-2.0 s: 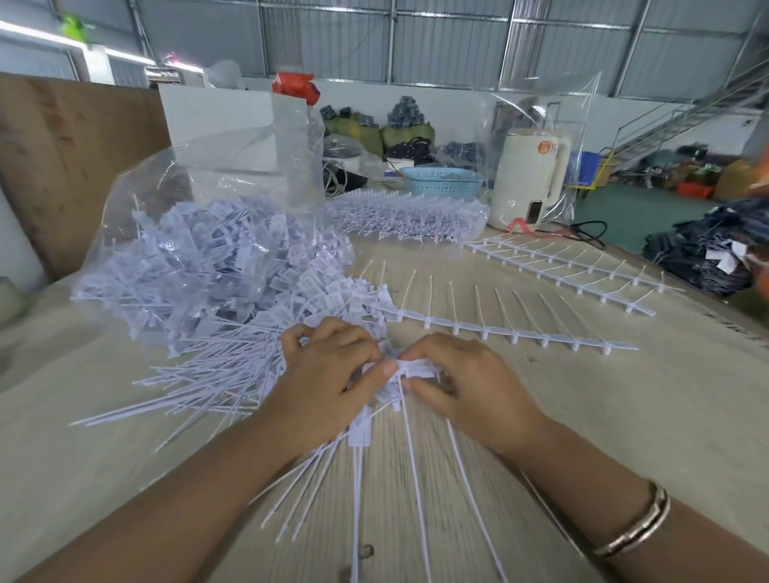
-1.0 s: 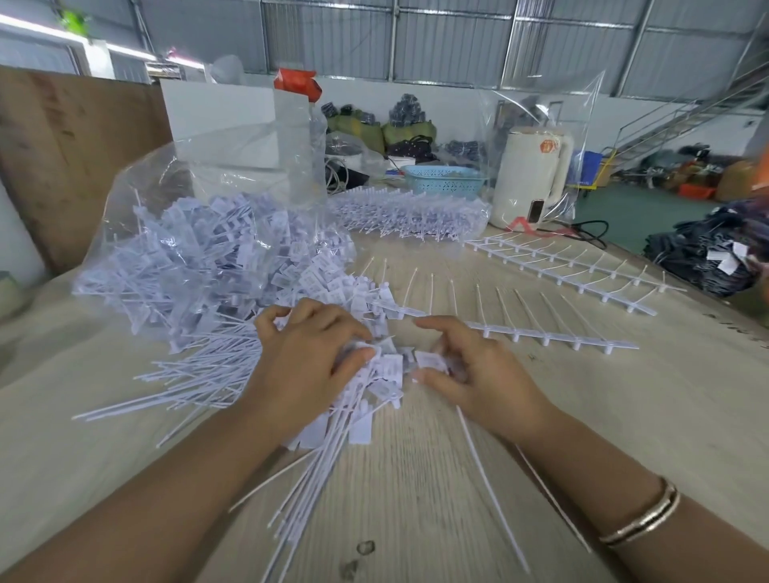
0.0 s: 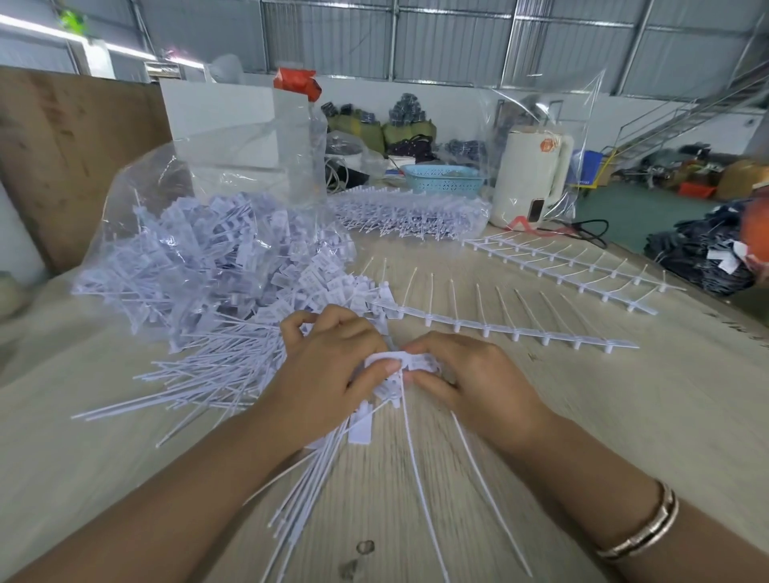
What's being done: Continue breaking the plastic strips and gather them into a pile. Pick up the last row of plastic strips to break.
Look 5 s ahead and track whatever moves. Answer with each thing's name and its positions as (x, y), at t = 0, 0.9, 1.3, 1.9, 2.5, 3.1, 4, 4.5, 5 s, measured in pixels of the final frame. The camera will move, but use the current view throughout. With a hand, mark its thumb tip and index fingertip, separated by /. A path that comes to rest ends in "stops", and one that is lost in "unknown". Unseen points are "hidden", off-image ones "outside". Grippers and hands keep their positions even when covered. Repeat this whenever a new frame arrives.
short white plastic tag strip: (411, 362) (424, 375) (419, 375) (410, 365) (408, 372) (439, 365) hidden hidden hidden
pile of loose white plastic tags: (288, 339) (288, 339) (288, 339) (288, 339) (288, 339) (288, 339) (310, 352) (300, 348) (294, 348)
left hand: (398, 355)/(379, 368) (368, 345)/(366, 342) (396, 357)/(382, 379) (399, 359)/(378, 373) (400, 367)/(386, 374) (382, 354)/(380, 344) (316, 281)/(340, 287) (265, 218)/(308, 222) (282, 243)/(299, 239)
right hand: (403, 372)/(400, 349) (393, 385)/(393, 341) (383, 394)/(385, 334) (406, 376)/(408, 358) (407, 375)/(394, 376) (413, 378)/(411, 343) (419, 435)/(330, 414) (361, 382)/(312, 387) (263, 327)/(260, 319)

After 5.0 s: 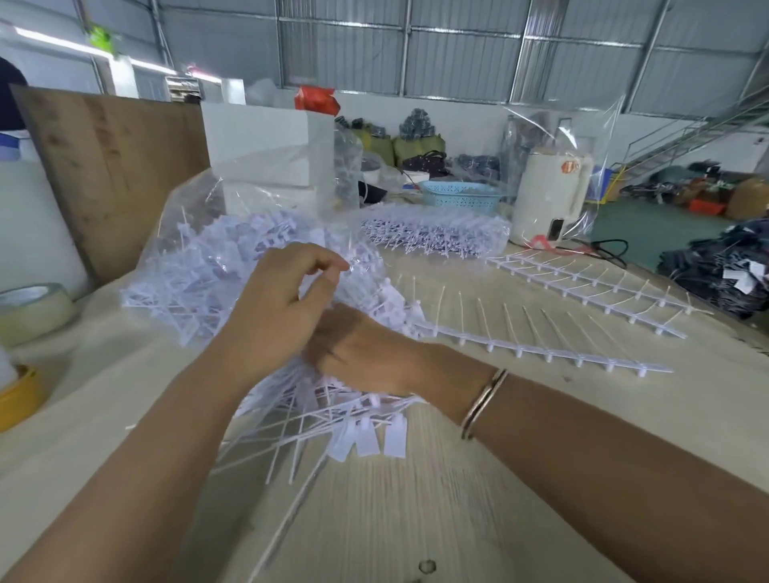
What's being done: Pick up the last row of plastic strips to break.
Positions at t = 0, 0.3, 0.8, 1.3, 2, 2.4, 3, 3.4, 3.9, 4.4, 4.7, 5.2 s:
white plastic tag strip: (541, 351) (541, 351) (545, 358) (549, 325) (531, 367) (554, 377) (579, 382) (579, 397) (587, 393) (590, 406) (593, 405) (601, 411)
pile of loose white plastic tags: (336, 367) (353, 371) (351, 360) (334, 348) stops
left hand: (336, 269)/(352, 266) (376, 463)/(391, 307) (337, 405)/(376, 321) (415, 403)/(416, 354) (505, 422)/(492, 419) (450, 364)/(480, 357) (430, 372)/(435, 361) (437, 384)/(430, 381) (439, 383)/(435, 379) (456, 383)/(436, 388) (451, 383)/(434, 387) (447, 397)/(441, 396)
right hand: (308, 347)/(303, 338) (460, 313)/(435, 308) (484, 342)/(475, 335) (513, 312)/(523, 317) (538, 335)/(540, 348) (511, 316)/(499, 312) (453, 385)/(449, 362) (459, 376)/(454, 381) (461, 376)/(458, 373) (463, 372)/(450, 377) (467, 375)/(436, 376) (442, 398)/(450, 361)

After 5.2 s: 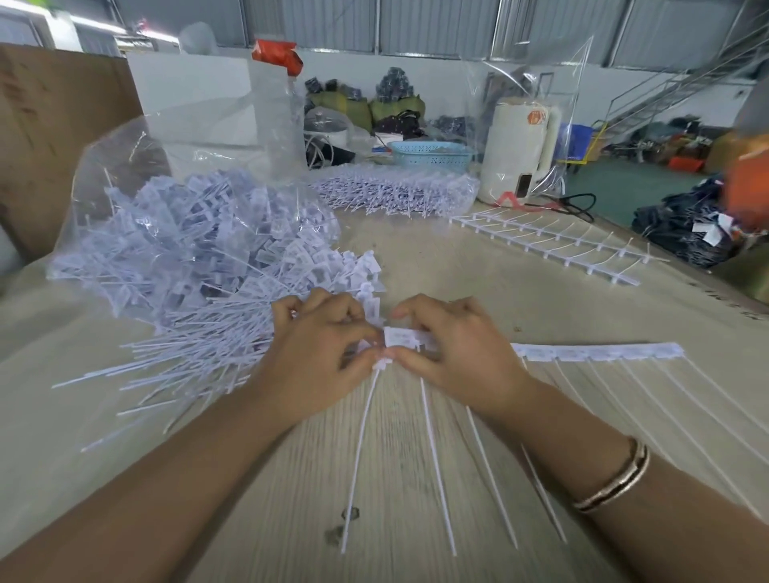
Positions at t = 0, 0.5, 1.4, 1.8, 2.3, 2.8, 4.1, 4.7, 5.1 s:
white plastic tag strip: (529, 352) (523, 349) (508, 350) (537, 341) (506, 348) (488, 347) (494, 348) (471, 346) (463, 351)
left hand: (387, 350)/(384, 351) (374, 327)/(364, 351) (381, 341)/(374, 356) (351, 328)/(355, 348) (396, 344)/(385, 358) (384, 340)/(375, 351) (392, 335)/(379, 355) (383, 341)/(367, 348) (377, 346)/(367, 359)
right hand: (381, 351)/(391, 315) (409, 354)/(409, 328) (400, 338)/(384, 343) (436, 323)/(417, 332) (375, 365)/(383, 326) (398, 343)/(393, 333) (373, 366)/(385, 323) (393, 345)/(386, 335) (391, 337)/(375, 342)

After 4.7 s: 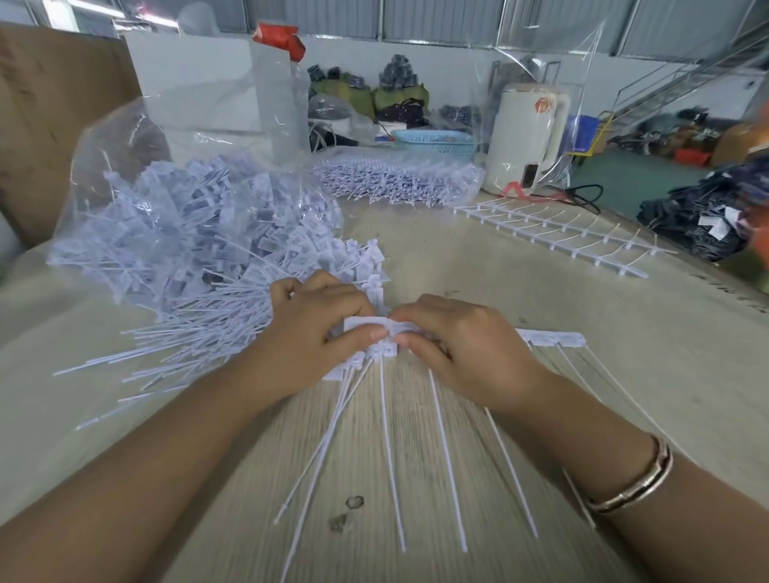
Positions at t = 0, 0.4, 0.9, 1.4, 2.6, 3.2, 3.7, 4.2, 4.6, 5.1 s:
white plastic tag strip: (475, 334) (467, 338) (479, 333) (453, 328) (465, 334) (439, 327) (434, 335) (460, 317) (435, 337) (428, 330)
left hand: (385, 327)/(369, 335) (380, 333)/(370, 345) (367, 335)/(347, 342) (390, 324)/(374, 348) (366, 327)/(354, 320) (378, 318)/(366, 333) (392, 328)/(366, 339) (362, 317)/(335, 335) (362, 306)/(365, 319) (375, 321)/(362, 346)
right hand: (396, 333)/(389, 322) (394, 324)/(378, 329) (402, 344)/(397, 323) (379, 351)/(387, 315) (398, 346)/(403, 305) (402, 340)/(398, 315) (394, 326)/(388, 334) (428, 319)/(417, 303) (378, 349)/(384, 298) (397, 337)/(383, 309)

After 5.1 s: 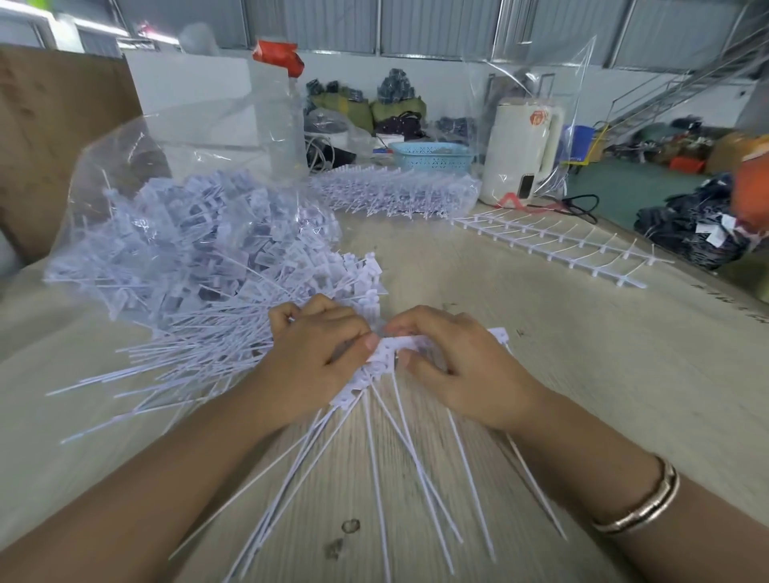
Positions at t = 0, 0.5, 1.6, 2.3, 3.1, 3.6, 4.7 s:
white plastic tag strip: (427, 345) (418, 349) (418, 346) (408, 347) (407, 347) (413, 347) (396, 345)
left hand: (373, 337)/(360, 362) (386, 353)/(375, 366) (362, 318)/(360, 325) (378, 344)/(366, 362) (385, 342)/(371, 354) (371, 335)/(366, 325) (386, 338)/(367, 352)
right hand: (395, 352)/(381, 323) (388, 358)/(384, 341) (376, 361)/(380, 307) (388, 357)/(390, 338) (395, 338)/(380, 353) (385, 356)/(386, 317) (386, 350)/(387, 335)

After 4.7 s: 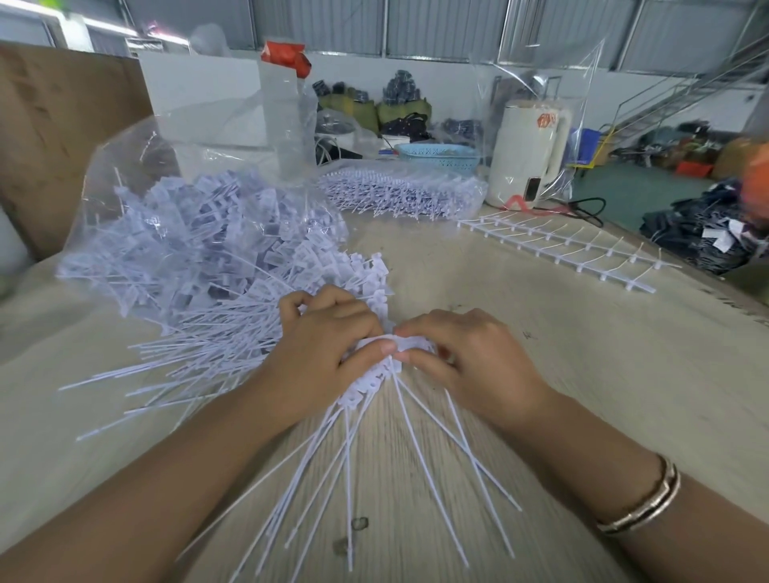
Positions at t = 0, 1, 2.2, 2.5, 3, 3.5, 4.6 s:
white plastic tag strip: (559, 258) (559, 258) (559, 258) (559, 258) (559, 258) (559, 258) (504, 325)
pile of loose white plastic tags: (284, 315) (284, 315) (305, 324) (313, 321) (307, 321) (299, 316) (294, 311)
left hand: (396, 336)/(376, 350) (373, 312)/(342, 293) (347, 375)/(336, 378) (295, 259)/(303, 241) (300, 326)/(318, 252) (437, 332)/(458, 301) (505, 328)/(507, 306)
right hand: (396, 349)/(396, 334) (389, 316)/(389, 300) (447, 336)/(414, 336) (457, 326)/(430, 331) (419, 361)/(390, 366) (494, 294)/(470, 295) (523, 287)/(519, 312)

